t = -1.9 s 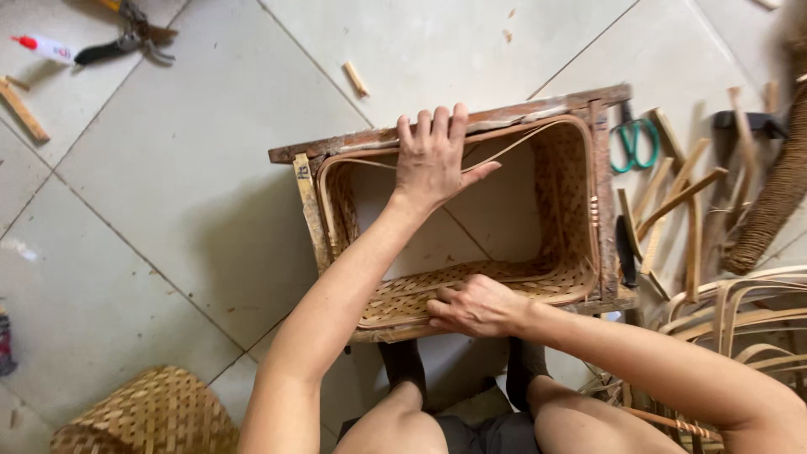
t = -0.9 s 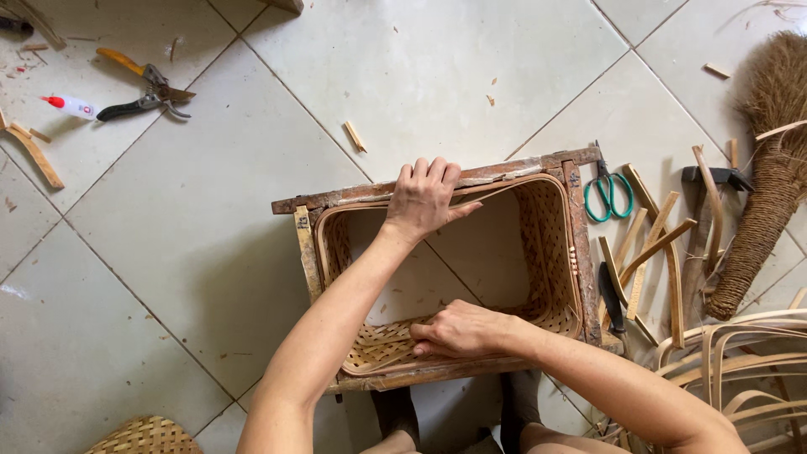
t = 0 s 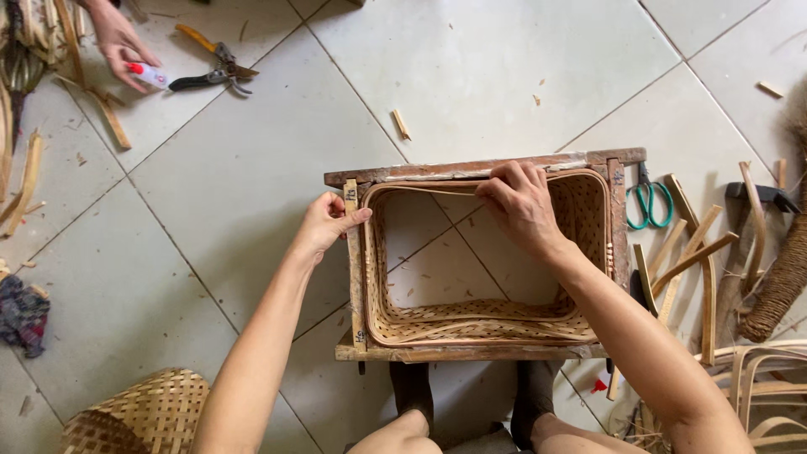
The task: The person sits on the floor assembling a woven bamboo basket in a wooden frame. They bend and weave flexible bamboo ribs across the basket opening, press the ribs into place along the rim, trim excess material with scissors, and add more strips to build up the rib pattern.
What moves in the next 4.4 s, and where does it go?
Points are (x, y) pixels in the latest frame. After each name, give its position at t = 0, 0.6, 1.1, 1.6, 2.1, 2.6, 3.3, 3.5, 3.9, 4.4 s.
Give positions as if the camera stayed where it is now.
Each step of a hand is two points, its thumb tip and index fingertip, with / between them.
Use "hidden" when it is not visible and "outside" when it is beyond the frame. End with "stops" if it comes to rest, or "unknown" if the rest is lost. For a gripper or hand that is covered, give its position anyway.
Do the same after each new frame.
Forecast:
wooden frame with woven basket: (487, 262) (492, 258) (492, 260) (462, 269) (464, 268) (476, 267) (489, 261) (489, 261) (462, 273) (415, 188)
left hand: (366, 213)/(344, 211) (374, 271)/(374, 256) (385, 276)/(381, 278) (498, 343)/(494, 335) (500, 342)/(494, 333) (504, 377)/(494, 326) (496, 362)/(498, 333) (495, 366)/(496, 335) (482, 374)/(485, 338) (383, 289)/(415, 244)
right hand: (482, 199)/(483, 191) (472, 293)/(467, 278) (488, 326)/(484, 316) (597, 338)/(609, 337) (598, 347)/(605, 338) (541, 323)/(538, 313) (364, 268)/(381, 264) (368, 267)/(381, 263) (377, 280)/(385, 265) (677, 316)/(709, 308)

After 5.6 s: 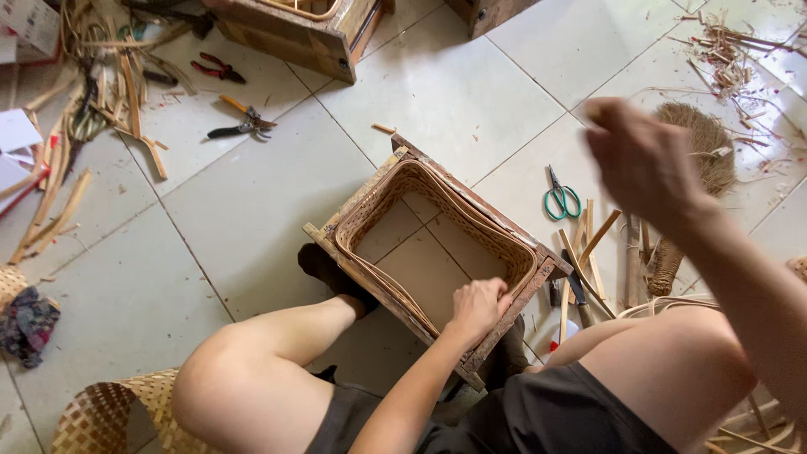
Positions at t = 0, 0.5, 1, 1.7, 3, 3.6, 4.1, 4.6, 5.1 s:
wooden frame with woven basket: (435, 255) (444, 264) (447, 274) (429, 271) (429, 271) (429, 271) (429, 271) (414, 275) (413, 279)
long curved bamboo strip: (595, 113) (447, 317) (432, 327) (476, 236) (402, 175) (398, 193) (463, 229) (455, 230) (450, 240)
left hand: (506, 298)/(497, 295) (352, 238)/(348, 238) (347, 260)/(340, 260) (419, 277)/(437, 267) (493, 265)/(488, 246) (485, 263)/(499, 283) (488, 248)/(486, 256) (443, 219)/(438, 226) (431, 234)/(429, 235)
right hand: (587, 133)/(588, 120) (385, 276)/(390, 284) (381, 295)/(383, 295) (442, 183)/(444, 193) (417, 195)/(417, 182) (417, 209)/(416, 204) (493, 216)/(486, 202) (490, 258)/(488, 225) (467, 258)/(470, 228)

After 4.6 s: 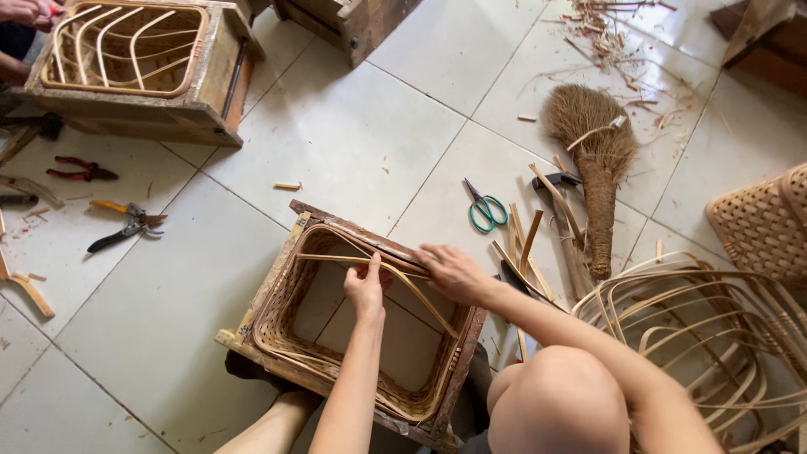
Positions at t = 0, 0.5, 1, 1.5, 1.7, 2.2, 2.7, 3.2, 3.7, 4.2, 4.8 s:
wooden frame with woven basket: (359, 324) (358, 330) (360, 334) (361, 331) (361, 331) (361, 331) (355, 335) (363, 321) (366, 305) stops
long curved bamboo strip: (385, 267) (384, 279) (385, 283) (382, 273) (380, 275) (378, 240) stops
long bent bamboo strip: (527, 246) (527, 246) (527, 246) (527, 246) (527, 246) (527, 246) (527, 259) (388, 160) (304, 253) (304, 246) (291, 279)
left hand: (374, 254)/(372, 260) (366, 272)/(366, 273) (360, 278)/(360, 281) (369, 278)/(367, 281) (369, 280)/(371, 281) (392, 337)/(402, 342) (424, 426)/(421, 407) (447, 342)/(434, 309) (436, 336)/(433, 323) (431, 330)/(426, 321) (417, 332)/(401, 311)
right hand: (431, 281)/(418, 249) (407, 288)/(401, 257) (410, 301)/(411, 268) (410, 322)/(415, 311) (408, 319)/(420, 328) (454, 285)/(448, 275) (496, 237)/(509, 227) (402, 170)/(407, 159) (309, 264)/(320, 257) (322, 262)/(322, 252) (326, 284)/(319, 273)

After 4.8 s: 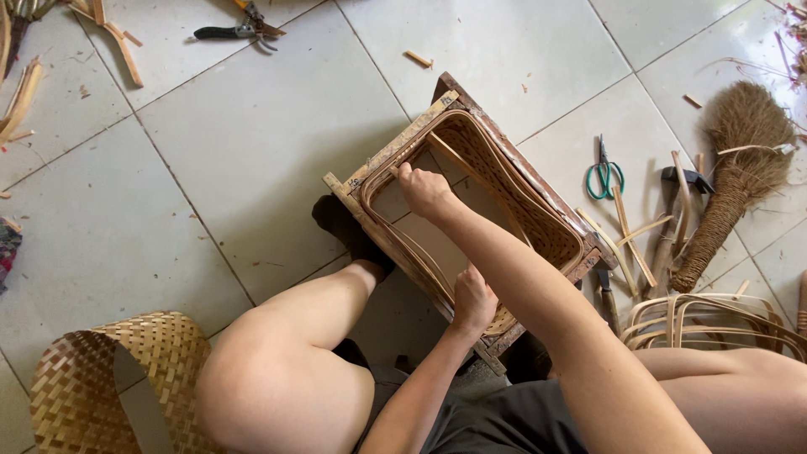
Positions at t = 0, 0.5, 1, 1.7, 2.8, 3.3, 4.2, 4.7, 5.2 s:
wooden frame with woven basket: (469, 227) (469, 227) (460, 195) (475, 183) (475, 221) (474, 217) (479, 212) (475, 213) (470, 223)
long bent bamboo strip: (398, 170) (463, 210) (510, 204) stops
short bamboo strip: (644, 230) (644, 230) (644, 230) (642, 249) (700, 171) (545, 253) (550, 251) (545, 254) (569, 219)
short bamboo strip: (628, 240) (628, 240) (628, 240) (628, 240) (628, 240) (628, 240) (628, 240) (628, 240) (645, 252)
left hand: (489, 274)/(482, 248) (489, 234)/(485, 233) (469, 129)/(463, 120) (428, 260)/(448, 223) (475, 312)/(486, 281) (482, 309)/(489, 281) (506, 163)/(510, 155) (505, 164)/(507, 155) (462, 314)/(463, 280)
right hand: (413, 189)/(411, 176) (470, 241)/(478, 230) (469, 309)/(470, 276) (624, 264)/(626, 256) (712, 169)/(706, 167) (569, 163)/(559, 170) (542, 173)/(546, 180) (531, 174)/(536, 176) (624, 205)/(632, 201)

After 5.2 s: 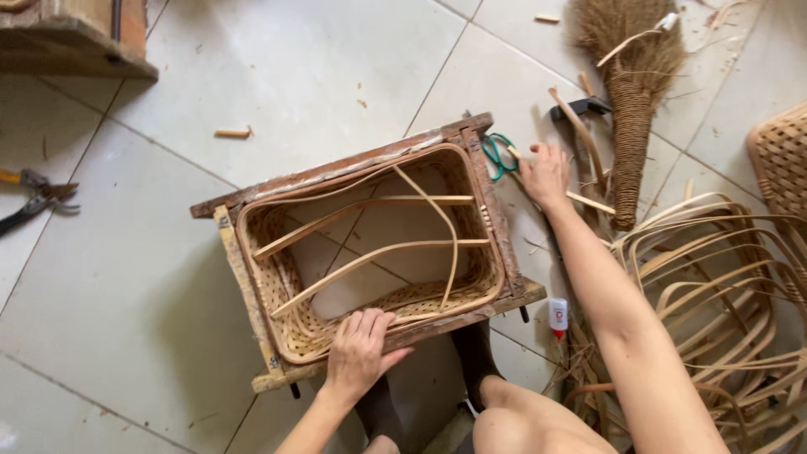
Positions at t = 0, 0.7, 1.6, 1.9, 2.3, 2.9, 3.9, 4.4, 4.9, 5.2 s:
short bamboo strip: (561, 190) (411, 252) (417, 251) (410, 249) (393, 243) stops
pale bamboo strip: (530, 195) (530, 195) (530, 195) (530, 195) (530, 195) (532, 113) (380, 267) (386, 264) (370, 259) (355, 261)
brownish bent bamboo strip: (585, 134) (585, 134) (585, 134) (585, 134) (585, 134) (585, 134) (585, 134) (585, 134) (585, 134) (557, 95)
left hand: (406, 351)/(390, 317) (402, 343)/(392, 315) (357, 173)/(353, 164) (354, 169)/(351, 165) (348, 227)/(345, 209) (380, 350)/(362, 317) (376, 292)/(350, 267) (327, 182)/(323, 175) (316, 188)/(315, 182) (299, 203)/(297, 192)
right hand: (522, 146)/(528, 137) (406, 155)/(399, 157) (395, 187)/(402, 183) (382, 191)/(387, 185) (443, 181)/(438, 162) (535, 114)/(544, 113) (367, 186)/(370, 186) (368, 200)/(370, 196) (365, 197)/(355, 176) (544, 103)/(552, 78)

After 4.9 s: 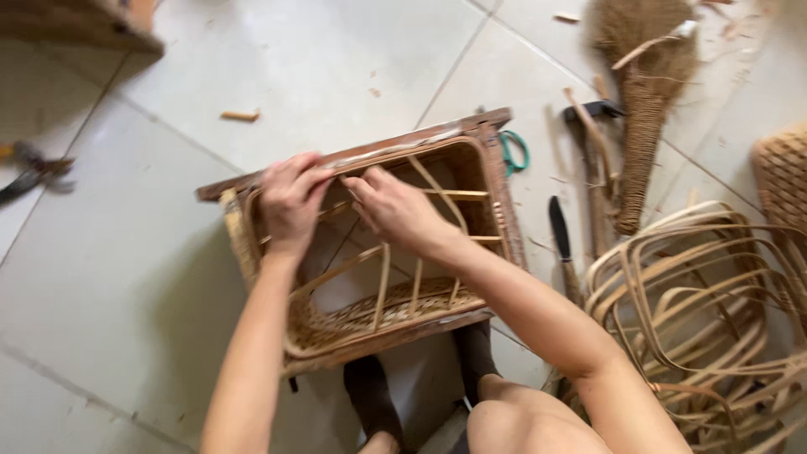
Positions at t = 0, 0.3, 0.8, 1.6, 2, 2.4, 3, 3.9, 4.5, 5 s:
wooden frame with woven basket: (376, 246) (383, 255) (390, 236) (399, 227) (399, 226) (398, 225) (391, 232) (400, 216) (402, 203) (402, 194)
brownish bent bamboo strip: (596, 136) (570, 96) (545, 145) (356, 250) (360, 246) (373, 251) (365, 255) (347, 227) stops
hammer with wooden handle: (593, 177) (593, 177) (593, 177) (593, 177) (593, 177) (593, 177) (593, 177) (594, 142) (306, 190) (333, 272)
left hand: (325, 179)/(324, 172) (306, 193)/(305, 182) (312, 177)/(309, 167) (322, 169)/(317, 160) (321, 168)/(317, 160) (320, 167)/(318, 160) (317, 172)/(315, 163) (300, 305)/(273, 272) (306, 291)/(278, 260) (258, 282)/(286, 258)
right hand: (375, 189)/(366, 168) (555, 103)/(565, 78) (546, 135)/(545, 128) (335, 165)/(336, 175) (334, 171)/(336, 176) (341, 188)/(349, 186) (338, 203)/(340, 178) (579, 142)/(587, 141) (355, 195)/(324, 159) (393, 275)/(356, 246)

